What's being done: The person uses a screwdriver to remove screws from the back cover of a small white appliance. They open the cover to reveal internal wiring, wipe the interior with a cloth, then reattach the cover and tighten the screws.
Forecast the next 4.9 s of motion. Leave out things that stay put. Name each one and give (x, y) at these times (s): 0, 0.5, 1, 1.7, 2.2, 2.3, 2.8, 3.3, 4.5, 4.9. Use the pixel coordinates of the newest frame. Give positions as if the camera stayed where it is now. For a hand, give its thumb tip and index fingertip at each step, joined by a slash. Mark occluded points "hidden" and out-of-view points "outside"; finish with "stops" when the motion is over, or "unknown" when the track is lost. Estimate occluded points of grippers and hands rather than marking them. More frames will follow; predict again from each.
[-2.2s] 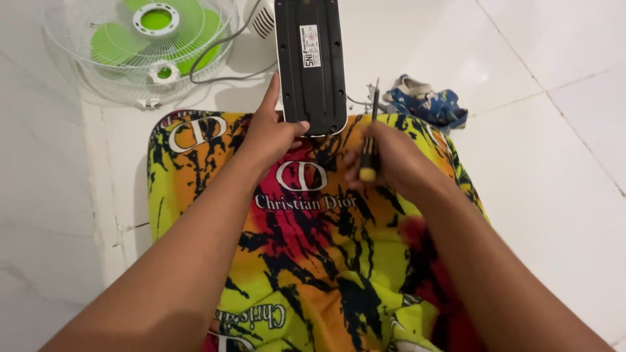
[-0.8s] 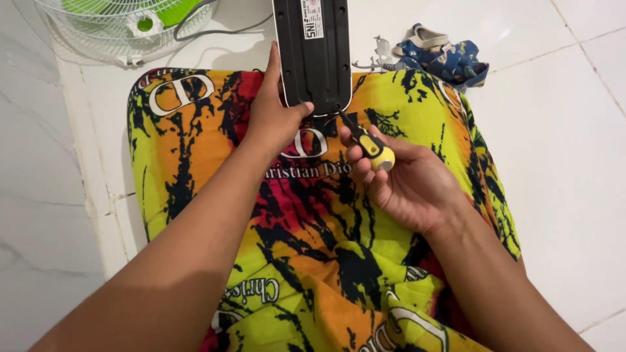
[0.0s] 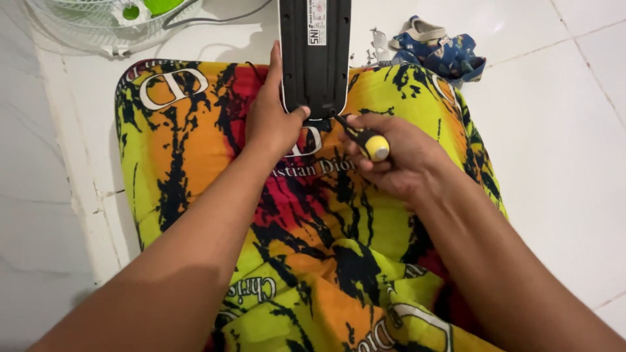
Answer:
black and yellow screwdriver: (360, 135) (352, 127) (361, 145) (355, 135) (357, 127) (356, 129) (364, 124) (366, 127) (363, 120) (364, 117)
left hand: (304, 110)/(273, 38) (305, 111)/(273, 41) (321, 123)/(307, 52) (340, 126)/(337, 115) (313, 100)/(302, 64) (304, 99)/(297, 59) (295, 110)/(298, 63) (301, 108)/(298, 69) (306, 107)/(298, 68) (306, 106)/(297, 67)
right hand: (355, 118)/(353, 127) (353, 143)/(365, 131) (346, 131)/(353, 141) (353, 118)/(344, 129) (374, 118)/(344, 133) (372, 117)/(346, 136) (367, 128)/(377, 133) (361, 129)/(381, 127) (355, 124)/(377, 100) (372, 108)/(387, 92)

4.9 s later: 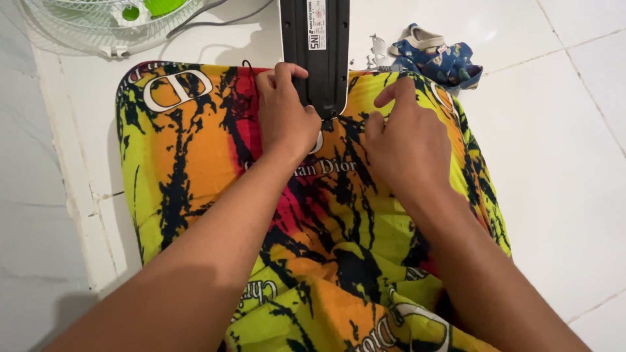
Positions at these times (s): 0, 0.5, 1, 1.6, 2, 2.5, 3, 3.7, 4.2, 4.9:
black and yellow screwdriver: (366, 123) (370, 125) (370, 126) (370, 126) (371, 122) (374, 121) (375, 120) (383, 130) stops
right hand: (374, 115)/(388, 100) (361, 135)/(384, 103) (367, 133)/(388, 107) (365, 137)/(388, 110) (376, 125)/(397, 108) (377, 120)/(396, 109) (368, 122)/(391, 111) (383, 147)/(399, 121) (383, 138)/(392, 129) (368, 132)/(384, 120)

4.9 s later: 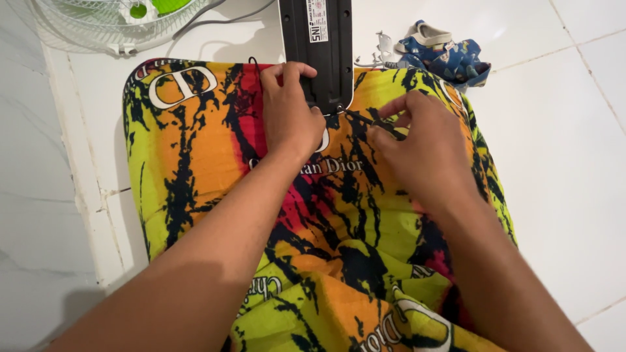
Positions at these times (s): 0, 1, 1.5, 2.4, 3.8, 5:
black and yellow screwdriver: (385, 124) (384, 102) (402, 106) (403, 104) (344, 127) (349, 156)
left hand: (312, 114)/(308, 73) (312, 114)/(308, 76) (313, 114)/(308, 76) (310, 110)/(309, 76) (342, 107)/(343, 123) (349, 127)/(336, 119)
right hand: (374, 130)/(390, 118) (381, 108)/(394, 80) (408, 94)/(429, 79) (414, 87)/(437, 88) (354, 157)/(335, 149) (364, 143)/(355, 154)

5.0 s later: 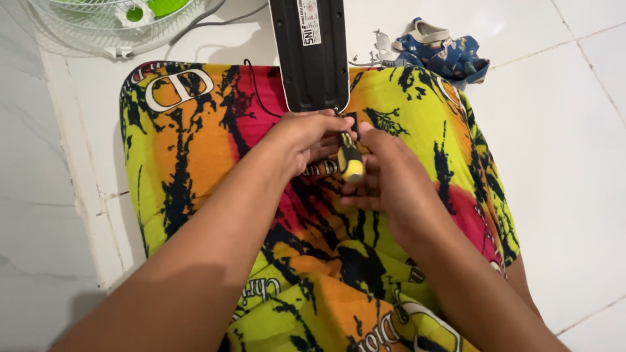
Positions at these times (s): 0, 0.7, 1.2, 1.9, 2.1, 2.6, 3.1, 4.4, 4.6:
white fan base with black back cover: (311, 43) (311, 43) (311, 43) (311, 43) (311, 43) (311, 43) (311, 43) (271, 43) (274, 38)
black and yellow screwdriver: (348, 152) (344, 157) (409, 78) (403, 47) (406, 43) (418, 39) (421, 40) (348, 43) (355, 43)
small metal screw: (336, 110) (344, 98) (383, 27) hidden hidden hidden hidden hidden hidden
left hand: (349, 123)/(336, 115) (345, 116)/(346, 114) (400, 70)/(396, 60) (406, 55)/(394, 44) (392, 53)/(380, 45) (365, 29)/(362, 24) (361, 38)/(362, 39) (268, 56)/(263, 64) (263, 49)/(263, 59)
right hand: (363, 138)/(354, 150) (358, 154)/(348, 149) (433, 80)/(411, 74) (416, 39)/(413, 38) (419, 35)/(413, 37) (434, 28)/(417, 33) (439, 30)/(425, 34) (308, 70)/(342, 57) (320, 69)/(345, 62)

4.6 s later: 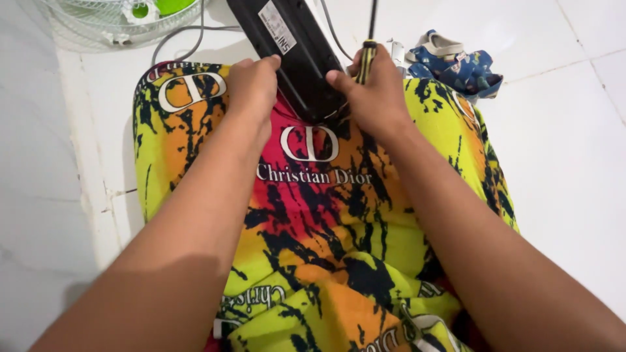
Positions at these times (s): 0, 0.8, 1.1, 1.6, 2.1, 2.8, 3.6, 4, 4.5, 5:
white fan base with black back cover: (288, 46) (350, 31) (351, 40) (349, 42) (350, 47) (352, 48) (349, 52) (350, 49) (354, 54) (357, 49)
black and yellow screwdriver: (368, 54) (416, 61) (381, 166) (371, 153) (362, 150) (347, 128) (362, 144) (369, 152) (342, 138) (376, 144)
left hand: (276, 56)/(275, 65) (329, 70)/(312, 18) (332, 79)/(314, 26) (332, 82)/(315, 31) (335, 87)/(316, 37) (334, 89)/(316, 46) (333, 92)/(314, 49) (335, 93)/(317, 51) (336, 96)/(318, 53) (341, 92)/(322, 49)
right hand: (332, 78)/(356, 72) (410, 72)/(400, 83) (376, 143)/(366, 162) (367, 136)/(355, 153) (362, 138)/(353, 150) (363, 142)/(361, 136) (340, 150)/(342, 145) (363, 128)/(351, 135) (346, 149)/(354, 147) (366, 135)/(355, 128)

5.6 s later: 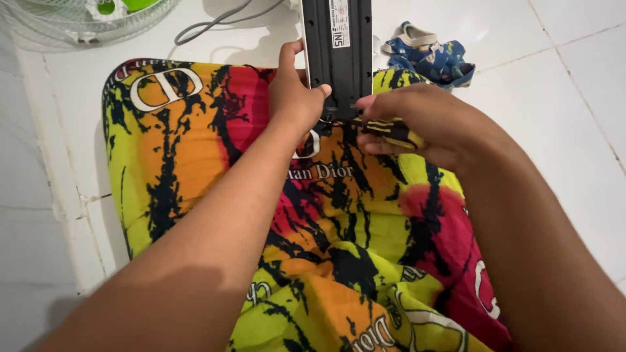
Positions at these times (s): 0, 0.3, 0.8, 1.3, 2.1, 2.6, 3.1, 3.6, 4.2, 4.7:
black and yellow screwdriver: (377, 127) (373, 136) (372, 134) (361, 131) (342, 126) (342, 122) (355, 121) (368, 120) (371, 134) (370, 131)
left hand: (325, 87)/(303, 45) (326, 85)/(304, 43) (325, 87)/(304, 44) (325, 89)/(304, 48) (325, 89)/(303, 47) (323, 89)/(302, 46) (324, 87)/(302, 45) (331, 124)/(330, 39) (349, 133)/(345, 119) (327, 74)/(298, 37)
right hand: (367, 105)/(358, 108) (374, 115)/(368, 131) (372, 123)/(370, 130) (348, 141)/(349, 136) (360, 140)/(361, 131) (351, 123)/(369, 128) (348, 146)/(346, 136) (364, 124)/(372, 120) (379, 114)/(373, 142) (366, 134)/(375, 126)

